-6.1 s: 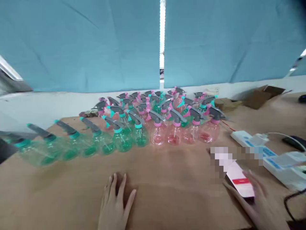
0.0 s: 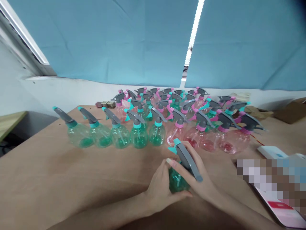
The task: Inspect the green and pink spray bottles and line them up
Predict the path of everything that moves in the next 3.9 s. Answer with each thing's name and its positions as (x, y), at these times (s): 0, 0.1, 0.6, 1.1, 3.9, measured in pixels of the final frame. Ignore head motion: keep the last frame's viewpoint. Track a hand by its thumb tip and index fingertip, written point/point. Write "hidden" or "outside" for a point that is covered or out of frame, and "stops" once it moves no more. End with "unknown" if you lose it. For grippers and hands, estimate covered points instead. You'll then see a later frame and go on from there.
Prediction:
green spray bottle with grey trigger head: (179, 171) (181, 170) (175, 166) (169, 164) (157, 161)
right hand: (172, 161)/(174, 150) (172, 158)/(174, 148) (165, 168)/(174, 140) (159, 178)/(171, 142) (175, 183)/(168, 166)

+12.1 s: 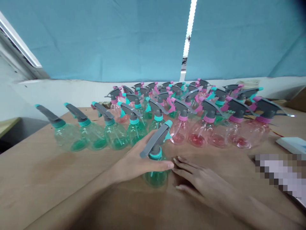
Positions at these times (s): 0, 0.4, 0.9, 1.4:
green spray bottle with grey trigger head: (155, 161) (139, 171) (68, 181) outside
green spray bottle with grey trigger head: (66, 134) (66, 134) (66, 134) (63, 140)
left hand: (172, 164)/(169, 132) (152, 170)/(149, 155) (74, 175)/(76, 162) (1, 165)/(1, 167)
right hand: (179, 187)/(171, 169) (155, 188)/(156, 172) (105, 184)/(109, 177) (40, 148)/(53, 140)

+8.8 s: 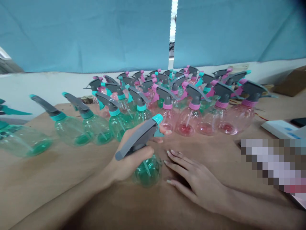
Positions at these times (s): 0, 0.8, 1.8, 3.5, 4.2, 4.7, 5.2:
left hand: (155, 147)/(163, 135) (154, 146)/(156, 143) (159, 150)/(168, 125) unknown
right hand: (172, 182)/(165, 163) (173, 181)/(165, 163) (175, 181)/(166, 163) (176, 178)/(166, 161) stops

